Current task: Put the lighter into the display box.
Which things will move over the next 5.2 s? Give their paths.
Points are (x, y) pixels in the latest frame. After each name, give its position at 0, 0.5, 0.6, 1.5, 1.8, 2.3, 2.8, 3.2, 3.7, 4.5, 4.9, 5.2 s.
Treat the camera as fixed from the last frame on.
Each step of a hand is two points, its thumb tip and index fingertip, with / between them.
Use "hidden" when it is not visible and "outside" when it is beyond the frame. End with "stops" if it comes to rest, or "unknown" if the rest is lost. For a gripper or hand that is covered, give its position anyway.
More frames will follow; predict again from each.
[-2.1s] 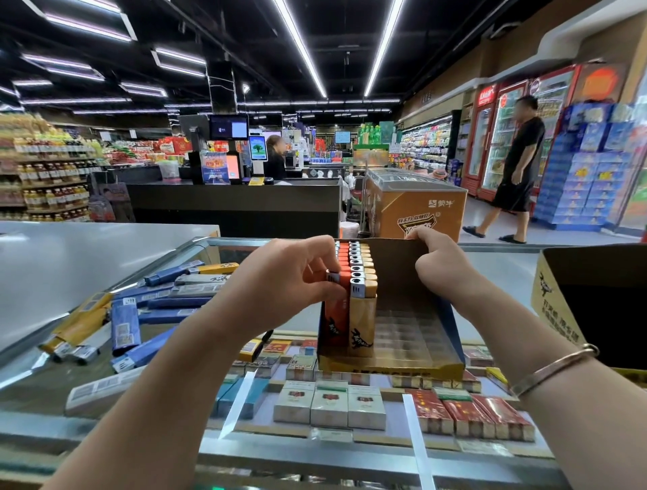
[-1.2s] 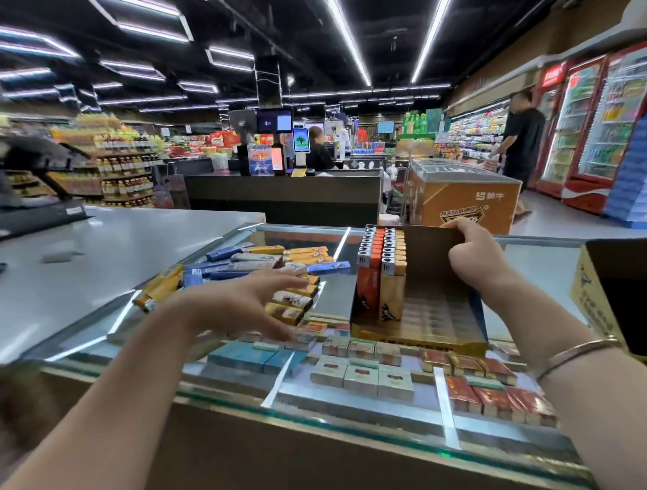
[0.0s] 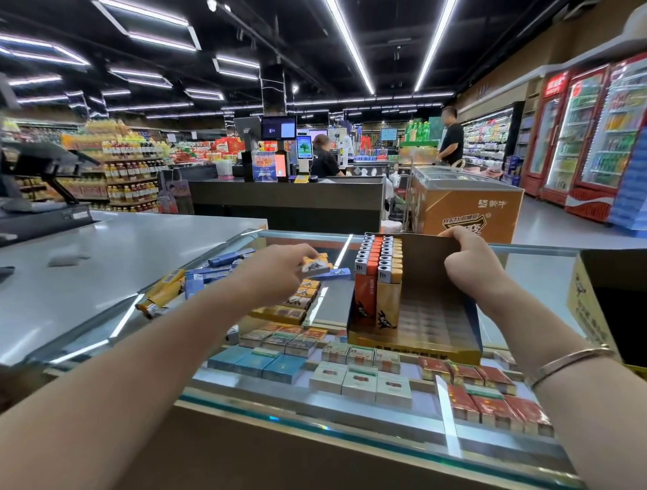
yellow lighter: hidden hidden hidden hidden hidden (389, 178) (399, 173) (452, 182) (448, 259) (446, 267) stops
yellow lighter: hidden hidden hidden hidden hidden hidden (375, 186) (364, 194) (392, 200) (390, 208) (387, 207) (395, 206)
yellow lighter: hidden hidden hidden hidden hidden hidden hidden hidden hidden (370, 197) (367, 202) (373, 211)
white lighter: hidden hidden hidden (333, 293) (311, 265) (357, 166) (347, 178) (340, 187) (366, 195) (346, 192) stops
left hand: (303, 272)/(321, 254) (273, 323)/(316, 278) (273, 321)/(317, 276) (315, 309)/(316, 288) (313, 294)/(310, 273) (401, 192)/(391, 175) (390, 203)/(383, 181) (372, 210)/(366, 187) (393, 218)/(398, 203) (388, 206)/(383, 195) (384, 202)/(373, 190) (389, 203)/(379, 193)
right hand: (453, 262)/(433, 243) (452, 262)/(433, 242) (452, 262)/(433, 242) (451, 262)/(434, 243) (451, 262)/(433, 244) (397, 204)/(401, 199) (407, 202)/(408, 193) (470, 189)/(469, 173) (448, 236)/(431, 226) (447, 239)/(434, 230) (400, 246)/(399, 197) (399, 248)/(383, 227)

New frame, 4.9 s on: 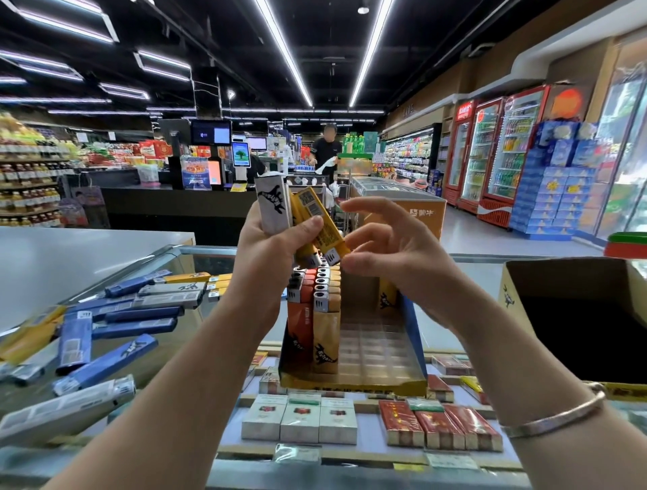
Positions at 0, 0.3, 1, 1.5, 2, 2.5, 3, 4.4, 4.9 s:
yellow lighter: (321, 224) (331, 224) (389, 262) (390, 287) (390, 290) (389, 293) (389, 293) hidden hidden
yellow lighter: (300, 217) (307, 228) (326, 236) (333, 240) (336, 236) (356, 215) (389, 260) (392, 296) (392, 296)
white lighter: (273, 205) (278, 206) (275, 207) (286, 210) (280, 210) (301, 213) (278, 204) (296, 227) (326, 225)
left hand: (319, 217)/(307, 203) (324, 219)/(313, 207) (323, 215)/(317, 221) (329, 219)/(320, 222) (321, 214)/(315, 217) (341, 219)/(328, 216) (307, 204)/(307, 214) (292, 197)/(298, 203) (312, 206)/(301, 203)
right hand: (339, 268)/(336, 212) (338, 269)/(318, 248) (381, 237)/(374, 225) (381, 259)/(374, 247) (381, 251)/(373, 247) (380, 221)/(385, 209) (382, 235)/(373, 222) (369, 249)/(370, 252) (333, 251)/(333, 224)

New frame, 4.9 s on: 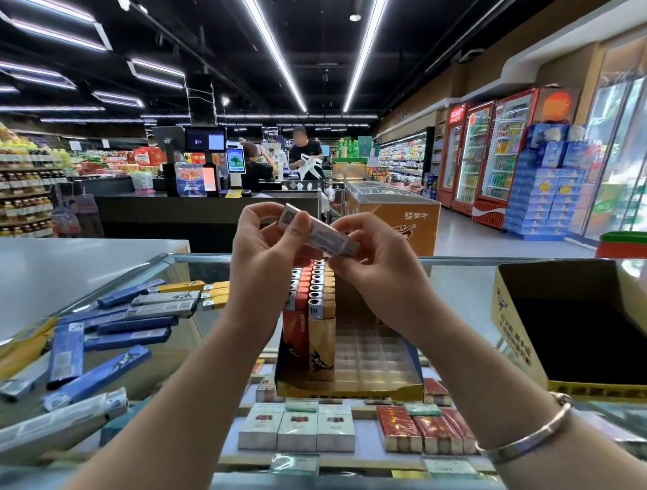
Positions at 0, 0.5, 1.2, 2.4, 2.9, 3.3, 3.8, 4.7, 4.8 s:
white lighter: (318, 232) (344, 228) (363, 284) (354, 301) stops
white lighter: (63, 419) (63, 419) (63, 419) hidden (98, 412) (123, 381) (35, 327) (47, 330) (40, 318)
blue lighter: (97, 377) (97, 377) (97, 377) (97, 377) (97, 377) (138, 393) hidden hidden hidden
left hand: (304, 214)/(293, 211) (318, 220)/(326, 231) (345, 277)/(343, 249) (212, 389)/(202, 309) (144, 387)/(149, 362) (169, 385)/(157, 353) (63, 340)/(47, 317) (68, 356)/(49, 359) (67, 346)/(55, 346)
right hand: (326, 258)/(326, 231) (361, 235)/(356, 212) (356, 268)/(353, 258) (349, 282)/(356, 262) (353, 278)/(357, 263) (352, 278)/(357, 264) (353, 276)/(356, 263) (336, 282)/(335, 262) (332, 283)/(331, 263)

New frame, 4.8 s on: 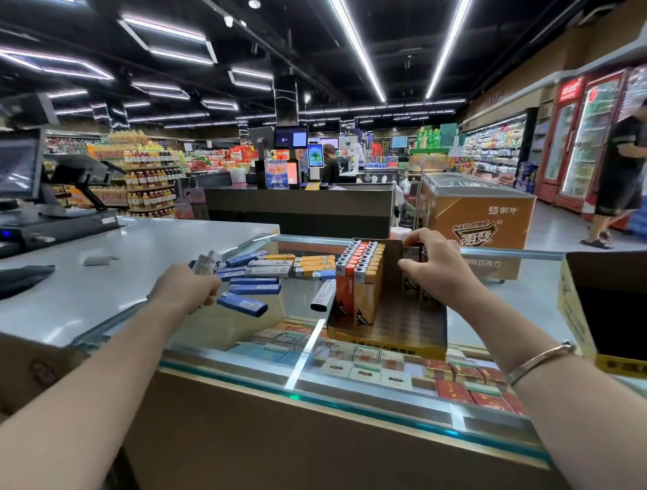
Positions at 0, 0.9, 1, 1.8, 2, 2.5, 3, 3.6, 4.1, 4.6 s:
blue lighter: (242, 304) (281, 260) (311, 237) (398, 222) (409, 223) (399, 236) (399, 267) (390, 267) stops
white lighter: (206, 264) (272, 239) (304, 213) (382, 206) (359, 199) (361, 204) (360, 201) (361, 203) (380, 223) (385, 226)
white lighter: hidden (260, 246) (291, 223) (363, 216) (342, 211) (339, 215) (338, 214) (338, 213) (355, 224) (340, 206)
left hand: (215, 286)/(208, 285) (288, 278)/(280, 259) (320, 253)/(314, 231) (392, 227)/(386, 207) (370, 216)/(364, 209) (368, 221)/(359, 225) (368, 220)/(357, 223) (370, 221)/(362, 222) (387, 241)/(386, 224) (376, 219)/(372, 205)
right hand: (399, 258)/(399, 242) (397, 257)/(400, 243) (397, 255)/(399, 243) (406, 217)/(408, 198) (423, 217)/(424, 210) (411, 228)/(415, 212) (387, 246)/(387, 235) (391, 246)/(386, 243) (381, 212)/(381, 201) (391, 215)/(402, 208)

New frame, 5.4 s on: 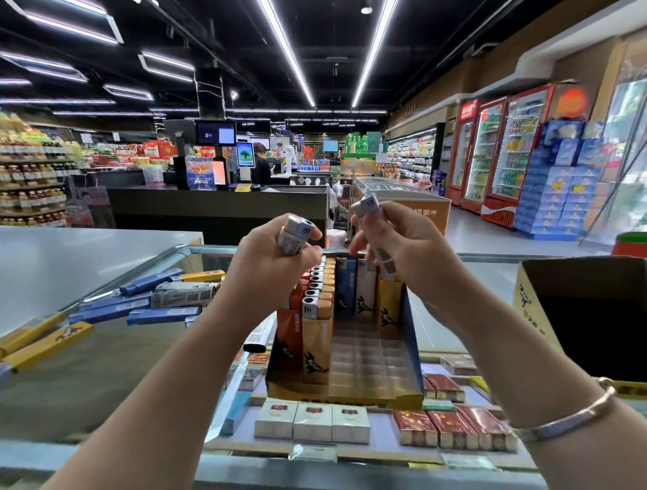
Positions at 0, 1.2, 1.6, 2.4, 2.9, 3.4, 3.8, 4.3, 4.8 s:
white lighter: (376, 237) (366, 290) (366, 295) (366, 301) stops
blue lighter: hidden hidden hidden (334, 242) (356, 250) (353, 271) (348, 291) stops
white lighter: (294, 234) (295, 234) (293, 233) (311, 240) (295, 228) (297, 241) (298, 241) (303, 234) (322, 246)
left hand: (318, 246)/(322, 241) (322, 244)/(322, 240) (312, 246)/(324, 234) (353, 257)/(335, 238) (331, 235)/(329, 218) (317, 251)/(328, 245) (317, 252)/(328, 246) (324, 236)/(334, 236) (333, 258)/(342, 212)
right hand: (360, 217)/(349, 226) (349, 271)/(351, 248) (354, 262)/(352, 255) (333, 248)/(331, 239) (353, 260)/(342, 236) (351, 256)/(345, 240) (339, 273)/(334, 254) (348, 239)/(342, 232) (330, 247)/(328, 232)

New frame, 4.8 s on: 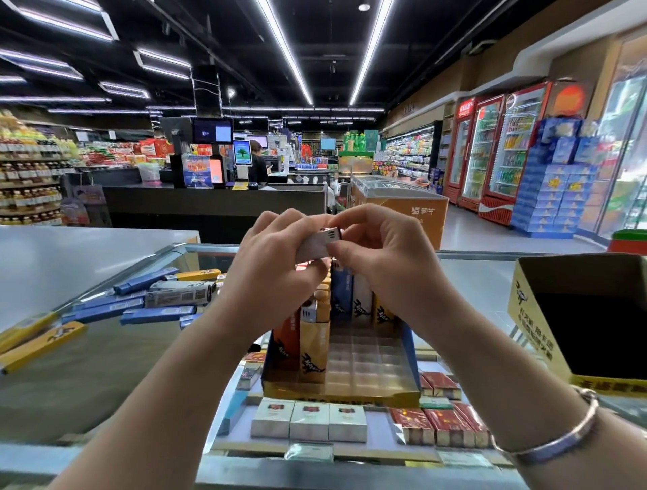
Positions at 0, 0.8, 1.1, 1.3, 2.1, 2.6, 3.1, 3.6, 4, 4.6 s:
white lighter: (317, 243) (362, 295) stops
white lighter: (254, 335) (254, 335) (254, 335) (254, 335) (259, 313) (253, 268) (265, 292) (261, 287) (219, 223) (272, 174)
blue lighter: hidden hidden hidden hidden (261, 295) (261, 295) (262, 297) (264, 299) (233, 254) (294, 203)
yellow lighter: hidden hidden hidden hidden hidden hidden hidden (237, 331) (248, 269) (333, 213)
left hand: (329, 256)/(337, 210) (334, 273)/(347, 266) (334, 271)/(347, 260) (334, 268)/(346, 255) (270, 325)/(256, 319) (242, 282)/(245, 273) (281, 298)/(262, 298) (277, 318)/(262, 310) (263, 245)/(257, 240) (320, 190)/(314, 187)
right hand: (325, 245)/(323, 230) (351, 265)/(342, 253) (351, 277)/(351, 267) (354, 277)/(348, 261) (349, 272)/(351, 258) (349, 271)/(351, 258) (348, 271)/(350, 260) (348, 271)/(350, 260) (349, 273)/(352, 261) (336, 241)/(339, 229)

